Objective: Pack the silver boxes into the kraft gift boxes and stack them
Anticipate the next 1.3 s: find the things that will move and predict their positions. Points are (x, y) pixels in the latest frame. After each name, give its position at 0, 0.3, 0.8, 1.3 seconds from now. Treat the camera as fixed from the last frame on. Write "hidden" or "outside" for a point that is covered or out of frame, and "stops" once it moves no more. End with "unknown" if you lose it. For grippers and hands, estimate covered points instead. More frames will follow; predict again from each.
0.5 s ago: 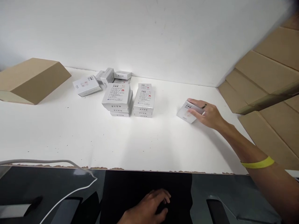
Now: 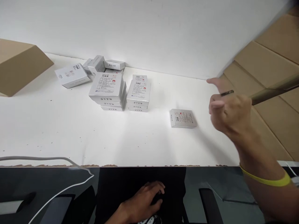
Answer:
small silver box: (183, 118) (182, 118) (176, 125) (144, 86)

